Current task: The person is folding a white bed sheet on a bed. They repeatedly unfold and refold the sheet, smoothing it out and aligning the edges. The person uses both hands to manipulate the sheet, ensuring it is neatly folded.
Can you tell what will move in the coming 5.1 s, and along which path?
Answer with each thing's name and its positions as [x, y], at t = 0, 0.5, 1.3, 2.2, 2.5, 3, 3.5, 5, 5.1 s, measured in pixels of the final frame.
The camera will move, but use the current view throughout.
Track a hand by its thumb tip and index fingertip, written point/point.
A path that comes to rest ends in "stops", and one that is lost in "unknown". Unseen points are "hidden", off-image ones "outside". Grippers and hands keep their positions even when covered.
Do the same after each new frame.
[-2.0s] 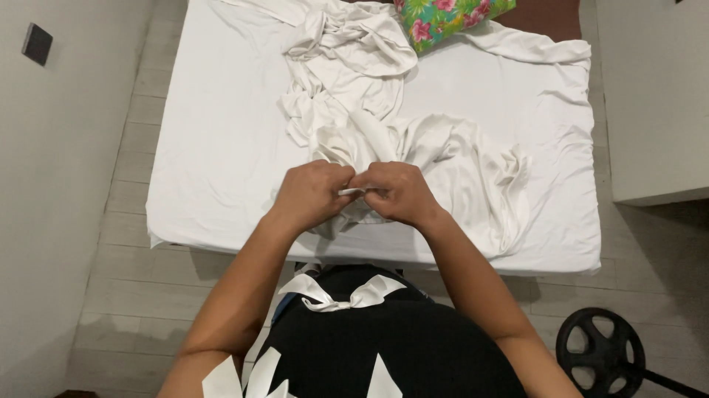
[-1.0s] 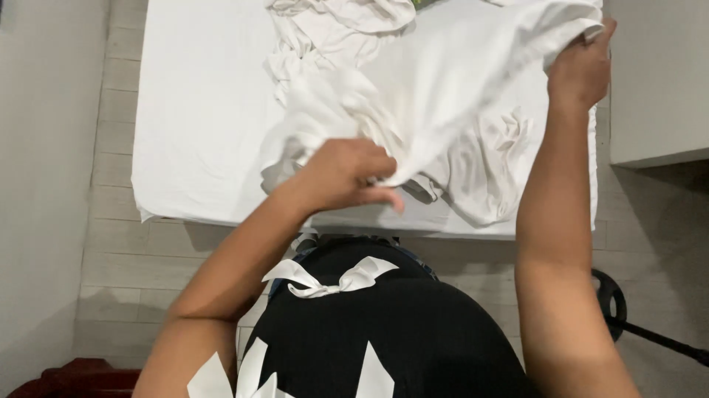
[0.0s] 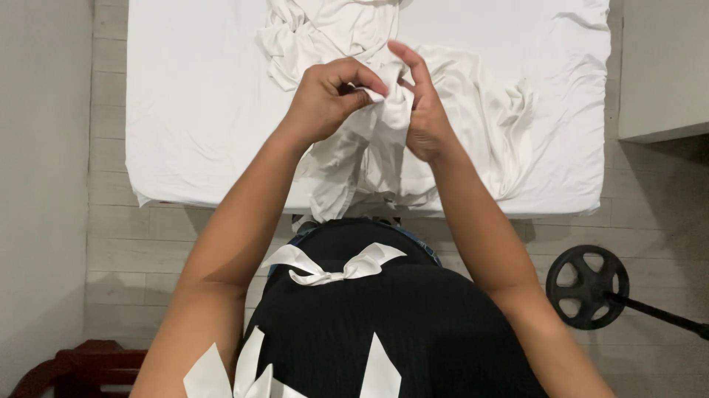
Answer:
left hand: [372, 101]/[381, 94] [382, 119]/[388, 108] [370, 141]/[376, 133] [369, 92]/[371, 86] [364, 78]/[365, 73] [321, 32]/[320, 30] [332, 47]/[332, 44] [308, 69]/[301, 68] [311, 70]/[306, 69]
right hand: [377, 110]/[384, 55] [408, 116]/[397, 75] [411, 109]/[400, 93] [389, 131]/[397, 121] [374, 153]/[367, 142] [347, 177]/[347, 159] [343, 176]/[354, 163] [472, 123]/[470, 130] [474, 125]/[472, 132]

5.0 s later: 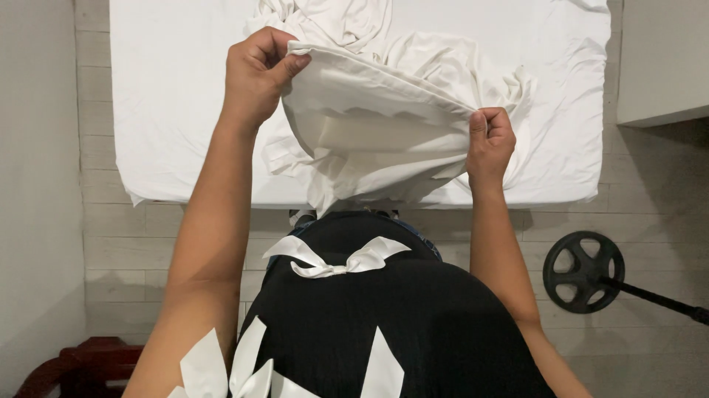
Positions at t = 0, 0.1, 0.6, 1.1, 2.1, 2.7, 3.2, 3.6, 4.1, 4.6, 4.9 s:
left hand: [307, 56]/[298, 54] [309, 57]/[304, 55] [339, 58]/[335, 52] [389, 118]/[380, 107] [369, 92]/[354, 85] [333, 69]/[321, 66] [306, 43]/[289, 35] [381, 113]/[379, 72] [371, 90]/[352, 92] [355, 79]/[340, 84] [368, 91]/[353, 97]
right hand: [475, 112]/[473, 120] [478, 114]/[475, 121] [456, 112]/[454, 116] [395, 124]/[395, 116] [359, 154]/[353, 127] [378, 184]/[395, 178] [427, 149]/[437, 145] [406, 132]/[402, 133] [410, 123]/[409, 120] [401, 128]/[410, 110] [400, 117]/[405, 109]

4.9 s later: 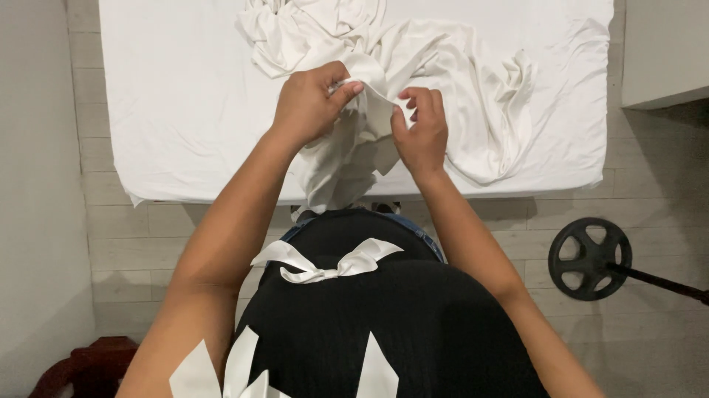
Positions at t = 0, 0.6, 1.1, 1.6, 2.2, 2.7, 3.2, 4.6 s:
white bed sheet: [388, 111] [399, 99] [394, 107] [394, 99] [394, 101] [391, 105] stops
left hand: [361, 86]/[347, 92] [373, 97]/[356, 97] [369, 86]/[350, 87] [371, 94]/[353, 95] [373, 93]/[357, 91] [368, 97]/[353, 95] [347, 77]/[331, 77] [352, 84]/[336, 82]
right hand: [397, 111]/[402, 102] [366, 119]/[370, 109] [365, 145]/[377, 117] [389, 105]/[390, 99] [377, 111]/[377, 108] [370, 126]/[367, 115] [381, 165]/[374, 172] [368, 137]/[359, 122]

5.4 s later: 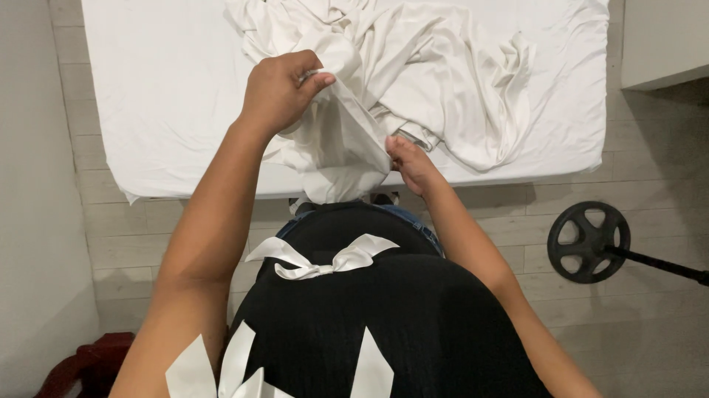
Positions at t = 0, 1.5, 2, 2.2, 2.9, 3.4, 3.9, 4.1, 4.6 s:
left hand: [335, 78]/[317, 77] [313, 105]/[297, 101] [340, 112]/[324, 106] [361, 120]/[345, 111] [363, 106]/[346, 100] [329, 84]/[312, 75] [325, 84]/[308, 77] [330, 88]/[318, 80] [338, 59]/[321, 59]
right hand: [391, 137]/[387, 146] [392, 155]/[396, 158] [391, 163]/[377, 149] [378, 164]/[373, 149] [363, 178]/[367, 164] [389, 163]/[395, 159] [394, 161]/[401, 157] [397, 145]/[401, 148] [383, 128]/[392, 106]

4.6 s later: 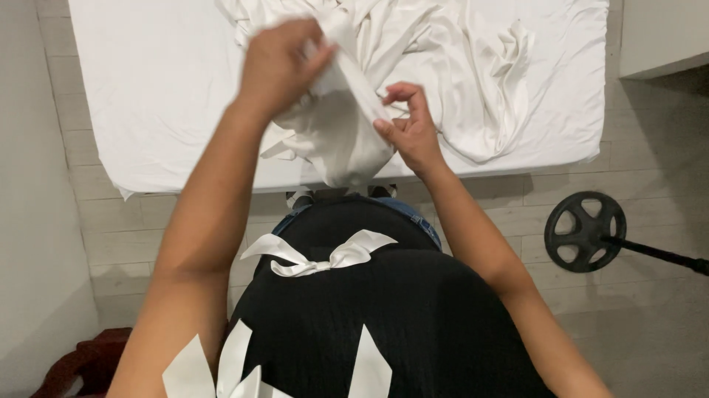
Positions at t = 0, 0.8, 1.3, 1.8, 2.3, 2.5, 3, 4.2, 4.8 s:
white bed sheet: [377, 88] [357, 85] [368, 95] [394, 93] [388, 91] [392, 91] [394, 91] [396, 97] [410, 95]
left hand: [331, 52]/[313, 53] outside/[118, 13] [183, 37]/[174, 36] [303, 75]/[299, 72] [317, 46]/[307, 28] [347, 68]/[350, 45] [368, 126]/[378, 64] [329, 113]/[336, 113] [350, 135]/[350, 132]
right hand: [378, 121]/[387, 98] [506, 114]/[527, 115] [605, 86]/[602, 88] [552, 81]/[532, 77] [424, 110]/[435, 96] [399, 107]/[407, 80] [375, 130]/[376, 115] [495, 100]/[496, 99] [531, 114]/[530, 112]

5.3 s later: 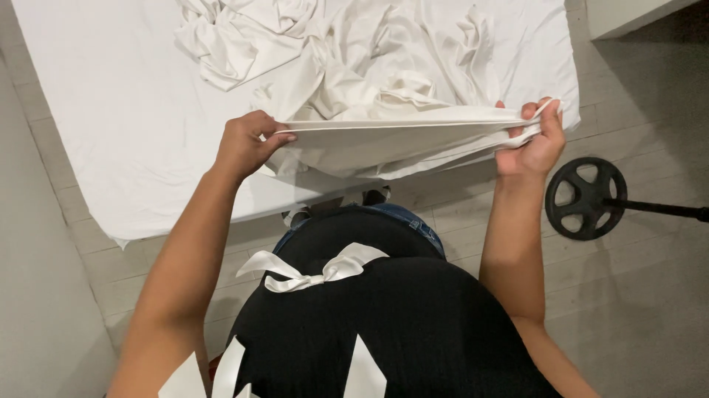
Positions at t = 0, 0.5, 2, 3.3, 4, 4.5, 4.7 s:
white bed sheet: [388, 105] [381, 96] [401, 98] [397, 92] [397, 114] [405, 119] [404, 117]
left hand: [295, 140]/[288, 129] [340, 147]/[335, 136] [372, 170]/[368, 147] [392, 143]/[390, 132] [357, 140]/[362, 142] [347, 134]/[348, 122] [283, 113]/[295, 96]
right hand: [558, 102]/[545, 107] [447, 118]/[459, 96] [489, 88]/[485, 93] [395, 151]/[402, 143] [470, 103]/[474, 115] [474, 120]/[476, 131] [470, 121]/[469, 131]

